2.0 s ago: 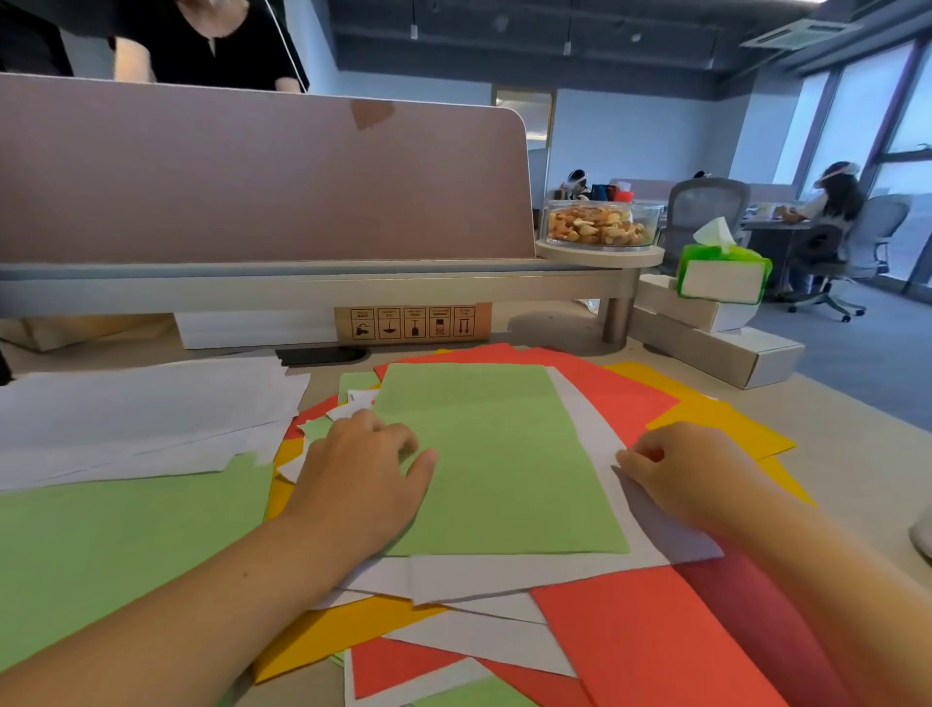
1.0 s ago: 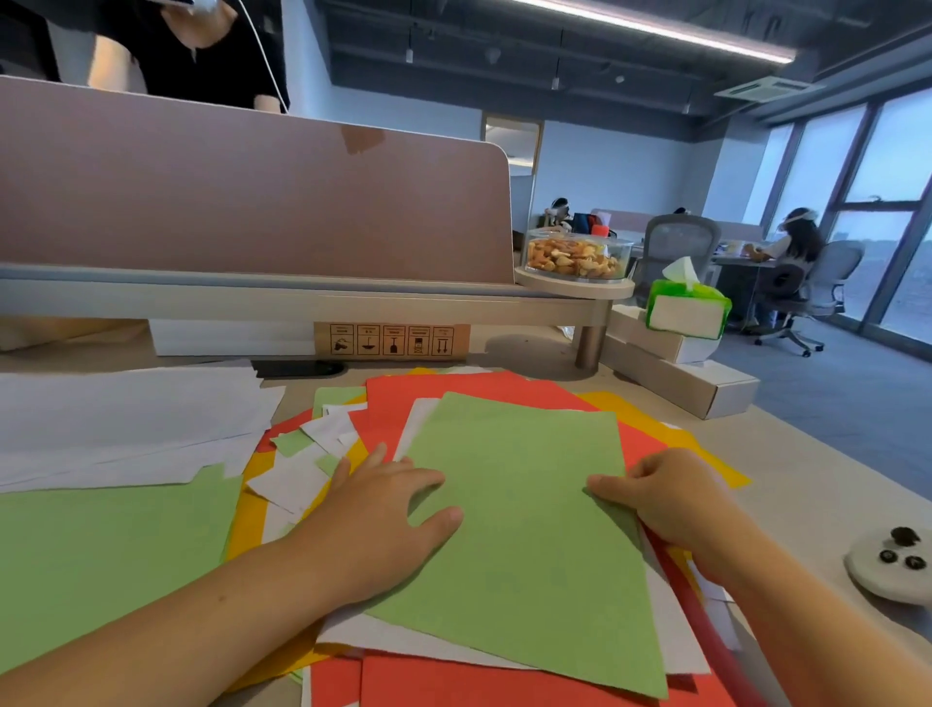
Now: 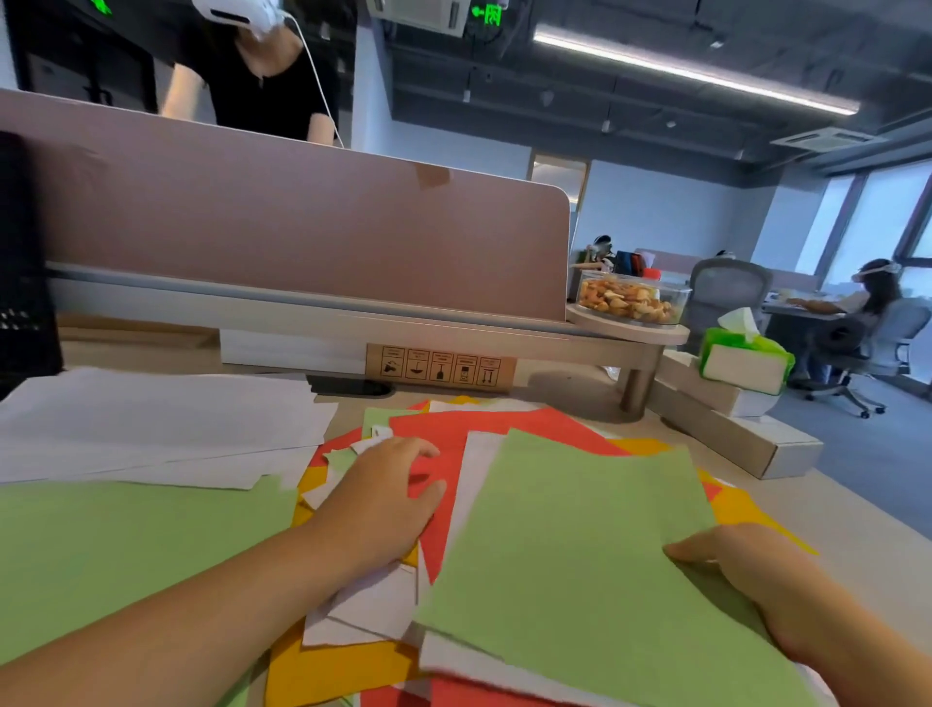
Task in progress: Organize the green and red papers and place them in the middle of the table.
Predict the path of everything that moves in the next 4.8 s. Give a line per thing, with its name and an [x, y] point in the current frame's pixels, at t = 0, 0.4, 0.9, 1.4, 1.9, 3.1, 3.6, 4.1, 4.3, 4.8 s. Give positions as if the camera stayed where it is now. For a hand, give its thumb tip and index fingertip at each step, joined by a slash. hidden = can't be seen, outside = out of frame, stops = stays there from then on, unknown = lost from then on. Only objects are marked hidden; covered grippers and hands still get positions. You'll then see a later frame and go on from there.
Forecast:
green paper sheet: [590, 561] [624, 524] [619, 541] [622, 506] [600, 516] [664, 564] [648, 587] [600, 566] [574, 516] [17, 505]
white paper sheet: [561, 561] [587, 538] [589, 548] [591, 513] [571, 516] [626, 562] [624, 590] [584, 556] [559, 506] [23, 490]
red paper sheets: [481, 532] [484, 537] [493, 558] [472, 501] [461, 469] [457, 575] [446, 581] [435, 539] [381, 478] outside
left hand: [445, 470]/[443, 439] [447, 486]/[443, 453] [465, 476]/[440, 506] [423, 419]/[409, 398] [415, 458]/[439, 441] [485, 533]/[444, 433] [435, 470]/[438, 483] [431, 455]/[439, 453] [377, 384]/[385, 387] outside
right hand: [675, 568]/[671, 577] [694, 511]/[701, 529] [686, 557]/[683, 559] [685, 541]/[660, 514] [667, 543]/[647, 523] [741, 566]/[738, 574] [710, 558]/[698, 560] [693, 540]/[672, 547] [675, 495]/[652, 501] [165, 438]/[140, 443]

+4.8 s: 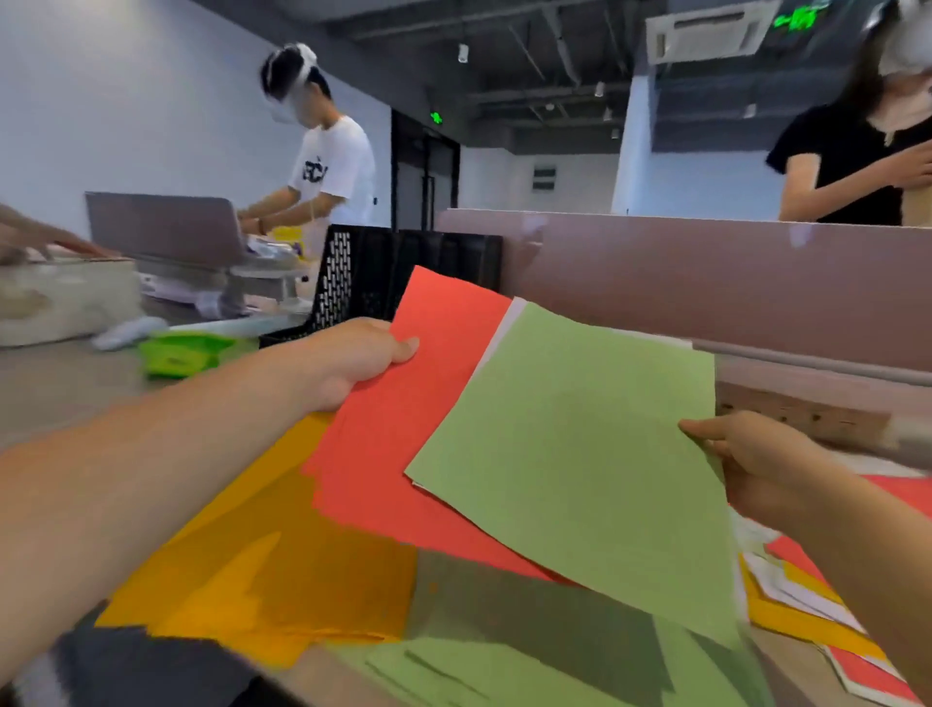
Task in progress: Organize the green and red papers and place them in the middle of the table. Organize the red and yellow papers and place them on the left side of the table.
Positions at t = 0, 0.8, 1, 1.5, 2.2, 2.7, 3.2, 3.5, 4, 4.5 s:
green paper sheet: [582, 452] [317, 475] [340, 476] [526, 456] [697, 485] [665, 487] [581, 571] [600, 486] stops
white paper sheet: [575, 445] [324, 474] [347, 475] [495, 454] [546, 387] [573, 415] stops
red paper sheets: [415, 423] [150, 459] [250, 423] [250, 423] [250, 423] [250, 423] [250, 423] [250, 423] hidden hidden
left hand: [421, 341]/[434, 352] [161, 413]/[153, 403] [193, 387]/[182, 367] [404, 373]/[392, 385] [525, 418]/[535, 413] [565, 386]/[552, 403] [510, 491]/[499, 453] [576, 455]/[575, 419] [900, 536]/[838, 499] [884, 525]/[841, 496]
right hand: [677, 431]/[653, 431] [369, 429]/[368, 429] [387, 431]/[382, 430] [578, 412]/[560, 410] [774, 478]/[761, 472] [752, 456]/[728, 454] [662, 531]/[675, 530] [760, 537]/[766, 537] outside outside

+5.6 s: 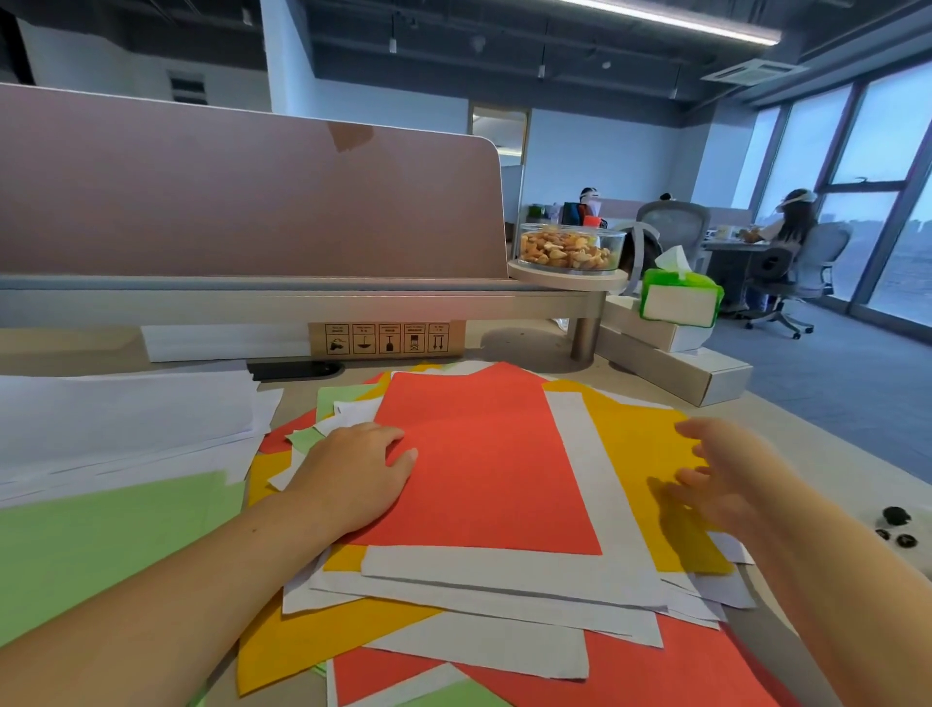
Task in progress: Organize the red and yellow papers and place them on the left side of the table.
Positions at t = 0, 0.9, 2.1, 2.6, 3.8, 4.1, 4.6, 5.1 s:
red paper sheet: [481, 464] [537, 482] [563, 492] [548, 499] [549, 453] [434, 439] outside outside
white paper sheet: [597, 503] [537, 504] [520, 557] [498, 550] [498, 472] [372, 458] outside outside
yellow paper sheet: [349, 557] [349, 557] [396, 530] [381, 494] [373, 453] [207, 388] outside outside
left hand: [419, 442]/[408, 420] [427, 426]/[435, 405] [427, 473]/[437, 439] [408, 443]/[408, 448] [423, 424]/[421, 408] [272, 366]/[277, 360] outside unknown
right hand: [667, 436]/[687, 440] [612, 472]/[602, 470] [640, 473]/[623, 468] [616, 491]/[611, 488] [599, 463]/[583, 448] [488, 420]/[475, 425] outside outside

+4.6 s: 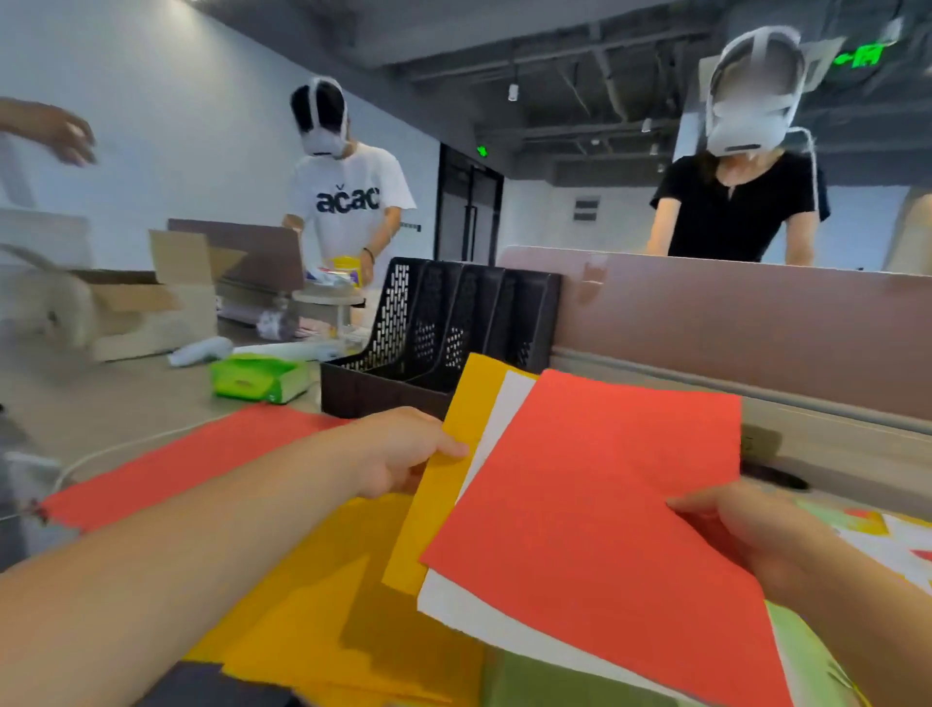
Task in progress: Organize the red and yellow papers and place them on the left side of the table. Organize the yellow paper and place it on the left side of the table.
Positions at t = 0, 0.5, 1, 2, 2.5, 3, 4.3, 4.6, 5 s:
red paper sheet: [612, 525] [521, 555] [722, 550] [790, 531] [478, 429] [245, 470] hidden hidden hidden
white paper sheet: [575, 539] [495, 578] [613, 605] [605, 449] hidden hidden [652, 467] stops
yellow paper sheet: [451, 466] [380, 590] [380, 590] [380, 590] [380, 590] [380, 590] hidden hidden hidden
left hand: [470, 454]/[478, 455] [336, 496]/[336, 462] [549, 485]/[547, 490] [610, 459]/[609, 464] [386, 442]/[401, 431] [137, 458]/[146, 422] outside outside outside/[930, 577]
right hand: [663, 515]/[644, 509] [566, 538]/[565, 526] [785, 534]/[778, 530] [837, 517]/[826, 503] [524, 404]/[514, 401] [315, 472]/[316, 458] outside outside outside

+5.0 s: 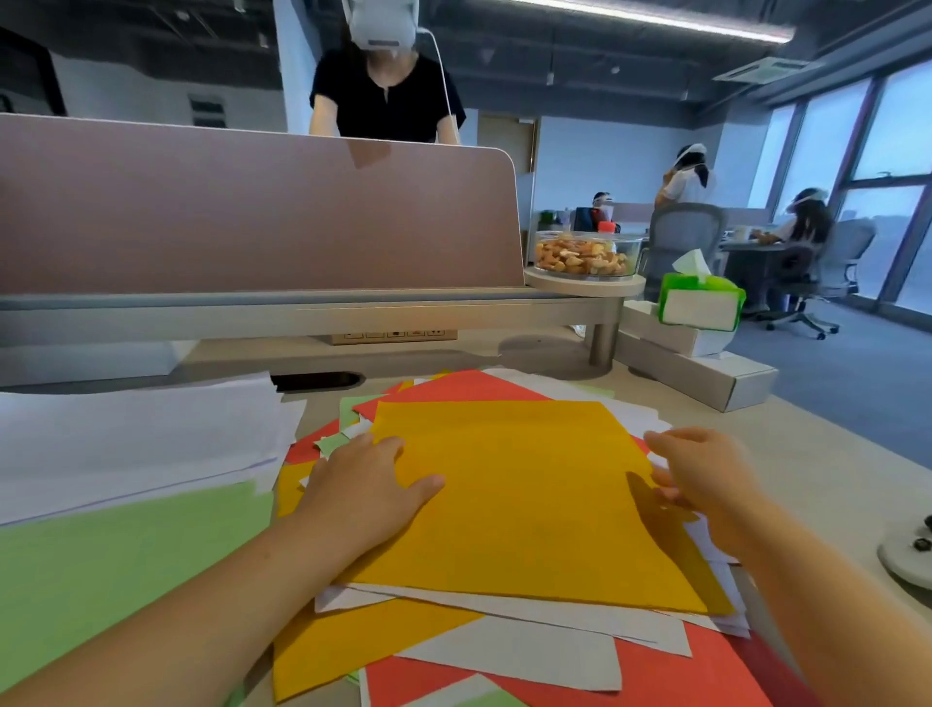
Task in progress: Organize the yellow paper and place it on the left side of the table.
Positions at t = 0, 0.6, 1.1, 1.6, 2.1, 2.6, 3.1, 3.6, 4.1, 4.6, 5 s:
pair of yellow paper sheets: [517, 496] [526, 505] [523, 485] [546, 433] [516, 475] [514, 516] [493, 515] [493, 501] [488, 502] [509, 464] [489, 440]
left hand: [444, 471]/[408, 435] [429, 468]/[409, 432] [433, 467]/[410, 425] [393, 416]/[392, 404] [427, 430]/[426, 425] [405, 459]/[400, 445] [404, 429]/[393, 418] [402, 412]/[396, 412] [405, 402]/[410, 407] [427, 430]/[439, 437] [402, 401]/[414, 412]
right hand: [642, 437]/[637, 450] [657, 420]/[663, 435] [609, 460]/[611, 470] [653, 471]/[657, 479] [593, 498]/[588, 486] [663, 460]/[681, 487] [699, 436]/[721, 416] [610, 441]/[617, 450] [585, 436]/[582, 448] [608, 436]/[592, 441] [589, 428]/[577, 451]

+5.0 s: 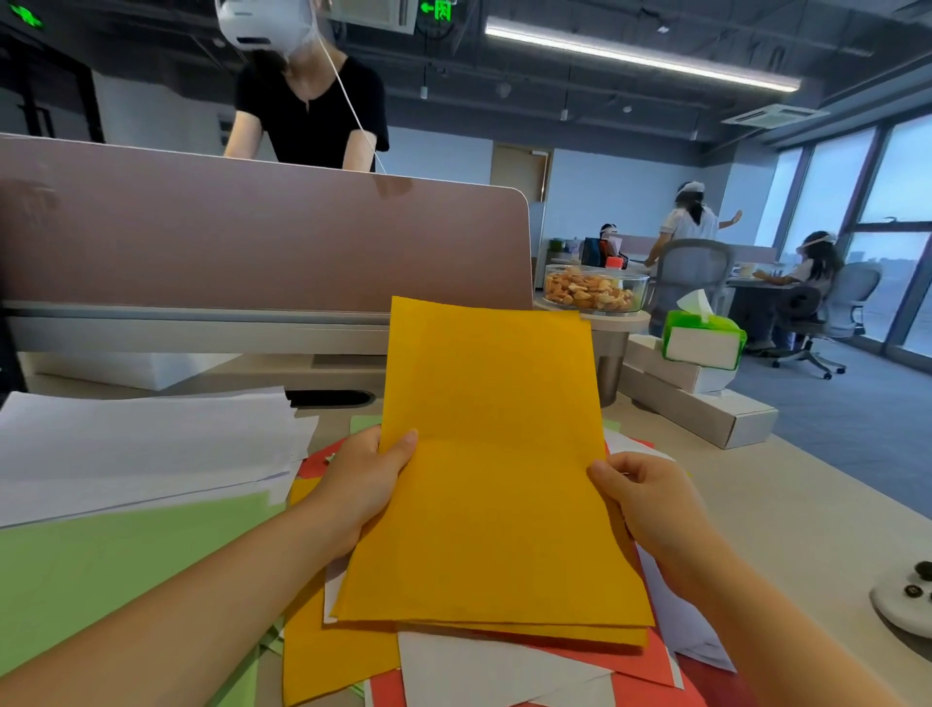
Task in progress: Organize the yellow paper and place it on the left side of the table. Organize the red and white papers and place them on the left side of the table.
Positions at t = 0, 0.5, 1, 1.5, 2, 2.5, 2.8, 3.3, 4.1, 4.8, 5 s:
pair of yellow paper sheets: [495, 466] [405, 372] outside hidden outside hidden hidden hidden hidden hidden hidden
red paper sheet: [597, 649] [597, 649] [597, 649] [597, 649] [597, 649] [523, 533] [491, 524] [468, 545] [495, 548] [536, 525] [532, 515]
white paper sheets: hidden hidden hidden hidden hidden [476, 666] [476, 666] [476, 666] [612, 551] [569, 539] [542, 535]
left hand: [414, 424]/[425, 435] [272, 345]/[285, 364] unknown
right hand: [591, 459]/[579, 481] [534, 359]/[511, 378] outside outside [257, 522]/[242, 544] [585, 488]/[626, 506] [594, 468]/[590, 468] [593, 514]/[613, 481] [595, 462]/[616, 445] [602, 529]/[606, 507] [607, 518]/[591, 489]

